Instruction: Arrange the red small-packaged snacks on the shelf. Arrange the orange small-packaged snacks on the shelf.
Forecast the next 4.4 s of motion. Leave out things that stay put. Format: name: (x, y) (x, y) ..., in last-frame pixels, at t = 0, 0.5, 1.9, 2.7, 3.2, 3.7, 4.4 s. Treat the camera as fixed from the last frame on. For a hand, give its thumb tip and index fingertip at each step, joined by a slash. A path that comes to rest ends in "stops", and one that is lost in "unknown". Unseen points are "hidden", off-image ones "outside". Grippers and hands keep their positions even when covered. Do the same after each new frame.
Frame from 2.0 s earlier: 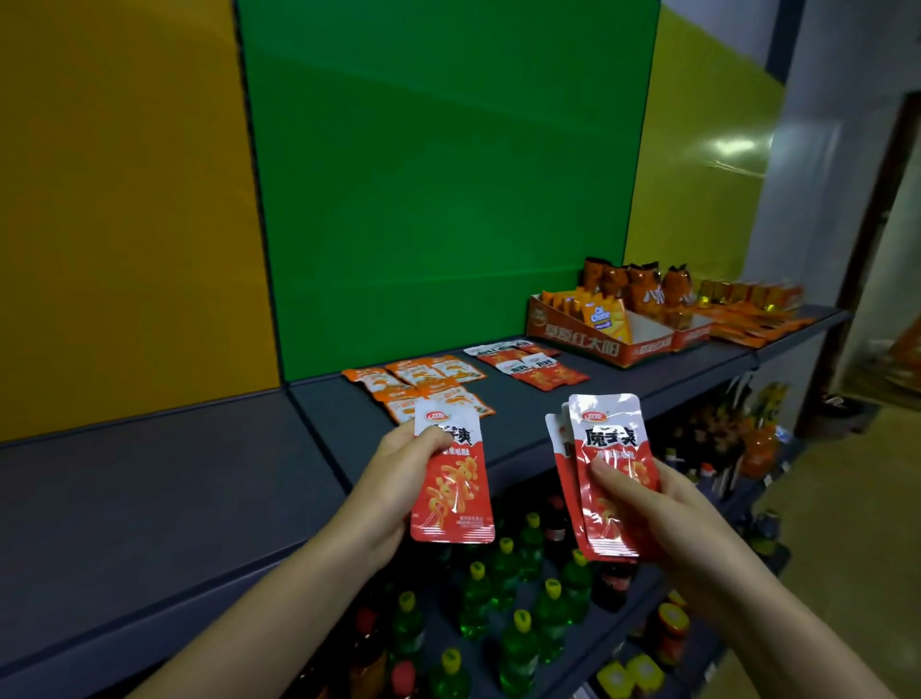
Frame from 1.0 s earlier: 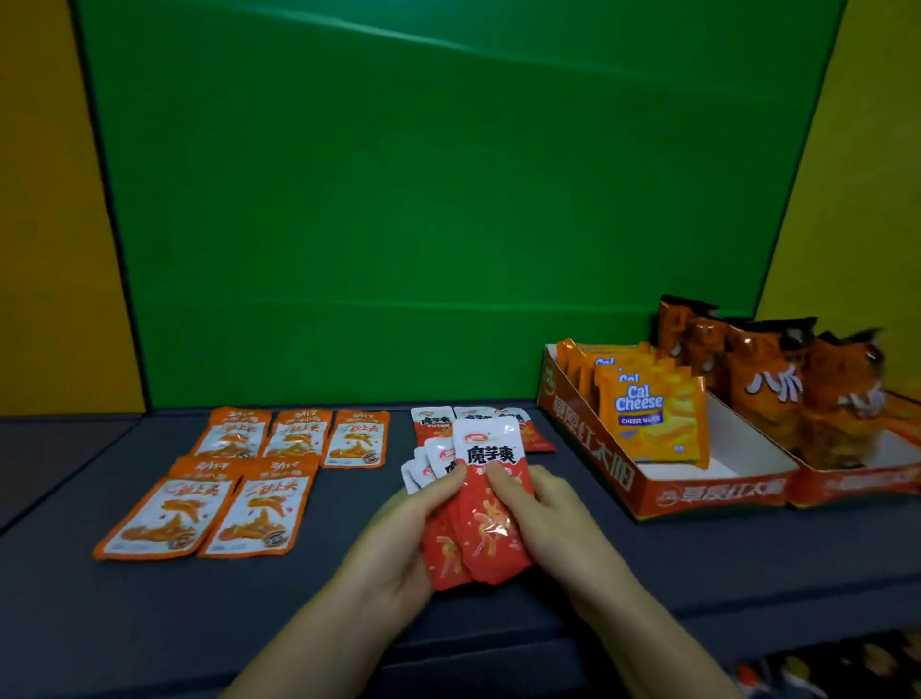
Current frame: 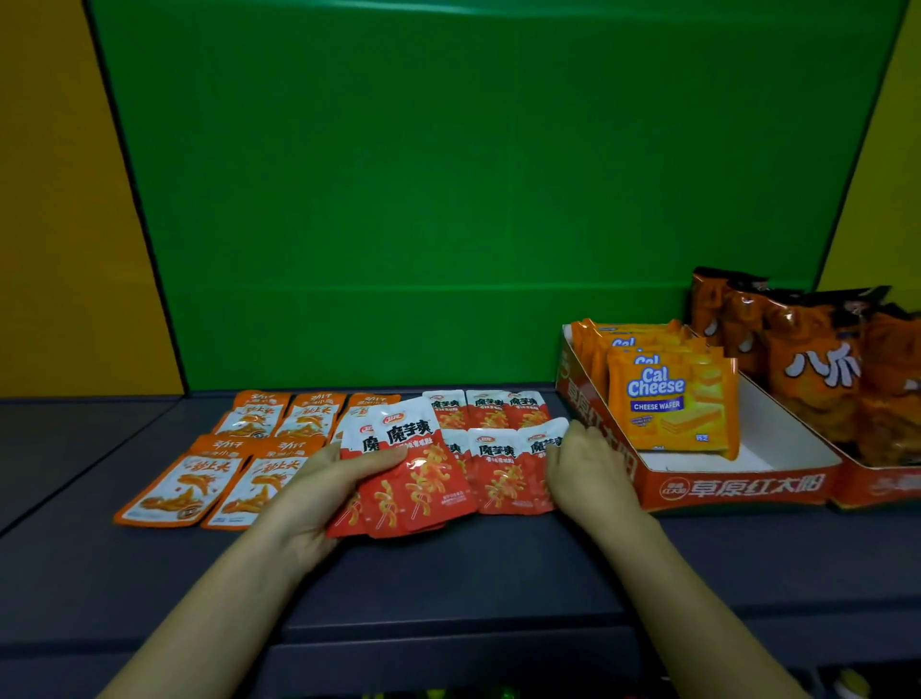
red konjac snack packet: (350, 497) (359, 516) (465, 523) (503, 532) (507, 543) (503, 525) (503, 525)
red konjac snack packet: (422, 464) (443, 478) (464, 596) stops
red konjac snack packet: (377, 478) (387, 490) (503, 506) (578, 533) (574, 537) stops
left hand: (414, 451)/(377, 443) (431, 461)/(413, 446) (487, 452)/(511, 462) (491, 467)/(478, 477) (501, 476)/(467, 468) (281, 532)/(271, 532) unknown
right hand: (558, 440)/(568, 433) (437, 444)/(480, 491) (513, 474)/(529, 509) (590, 490)/(606, 531) (587, 494)/(610, 518) (356, 515)/(342, 494) unknown

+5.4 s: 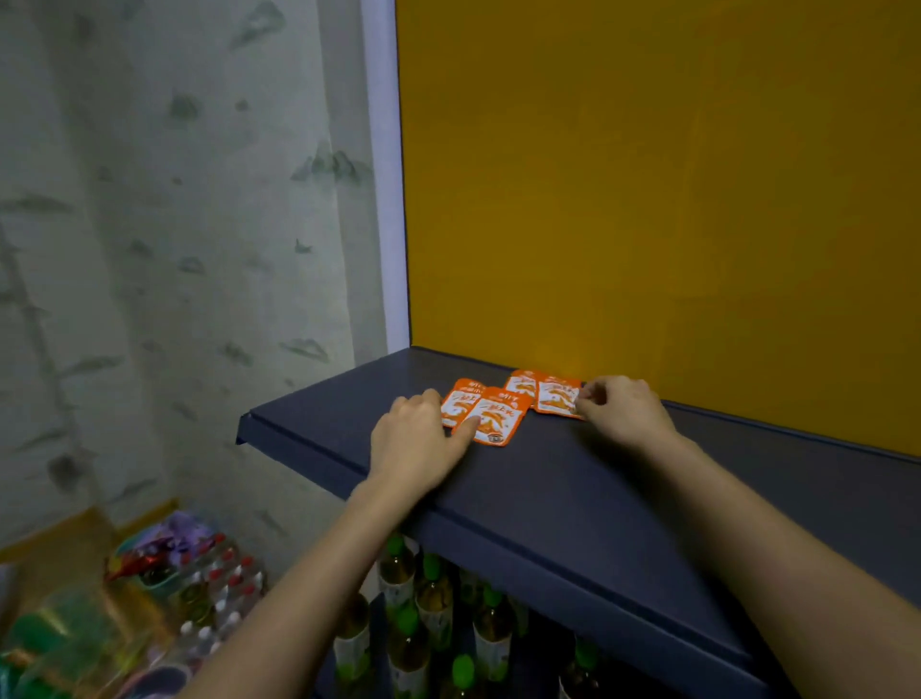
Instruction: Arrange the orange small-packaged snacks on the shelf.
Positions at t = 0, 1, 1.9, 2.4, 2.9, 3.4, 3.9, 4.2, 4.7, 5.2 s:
orange fish snack packet: (497, 415) (445, 370) (446, 362) (517, 361) outside hidden hidden outside hidden hidden
orange fish snack packet: (460, 402) (427, 390) (439, 384) (497, 396) outside hidden hidden hidden hidden hidden
orange fish snack packet: (525, 386) (497, 381) (482, 378) (558, 385) hidden hidden hidden hidden hidden hidden
orange fish snack packet: (561, 396) (531, 380) (514, 390) (616, 414) hidden hidden hidden hidden hidden hidden
left hand: (478, 412)/(439, 403) (441, 380)/(437, 364) (442, 363)/(440, 354) (515, 356)/(512, 344) outside unknown
right hand: (574, 398)/(576, 400) (494, 379)/(560, 385) (480, 380)/(528, 379) (573, 373)/(619, 372) unknown

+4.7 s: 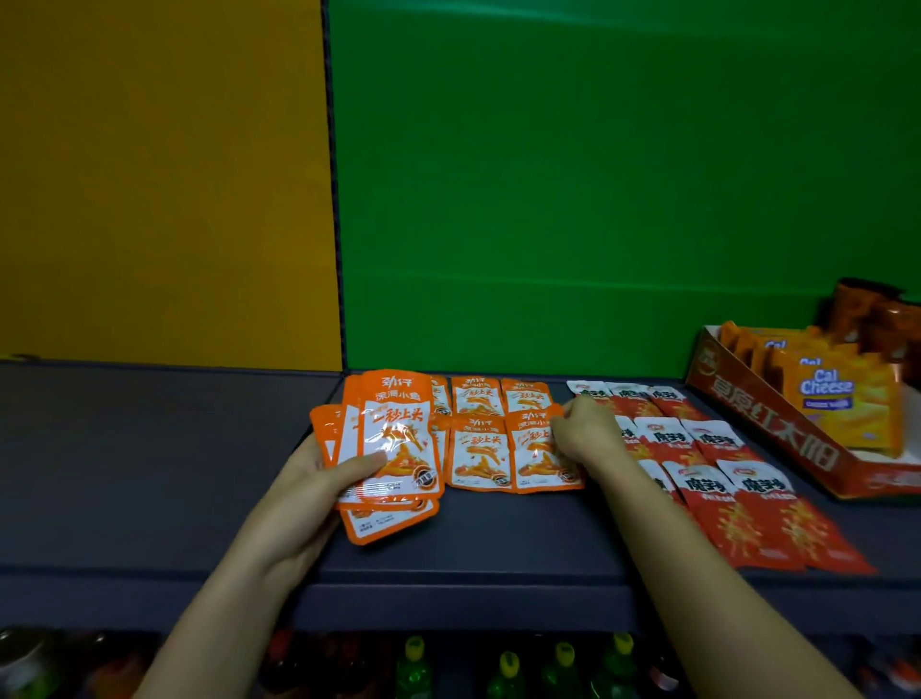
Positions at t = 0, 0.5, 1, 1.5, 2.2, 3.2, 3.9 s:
orange fish snack packet: (355, 444) (369, 441) (294, 439) (286, 439) (408, 452) (514, 478) (553, 514)
orange fish snack packet: (368, 487) (381, 491) (268, 493) (262, 491) (358, 496) (450, 497) (457, 515)
orange fish snack packet: (397, 437) (405, 444) (374, 449) (373, 506) (365, 521) stops
left hand: (390, 450)/(385, 424) (406, 456)/(399, 427) (274, 429)/(291, 424) (267, 423)/(278, 422) (365, 430)/(383, 430) (440, 428)/(444, 414) (394, 567)/(418, 453)
right hand: (557, 420)/(555, 430) (478, 378)/(484, 418) (435, 427)/(439, 436) (431, 472)/(445, 488) (438, 423)/(437, 456) (492, 430)/(494, 484) (578, 466)/(582, 505)

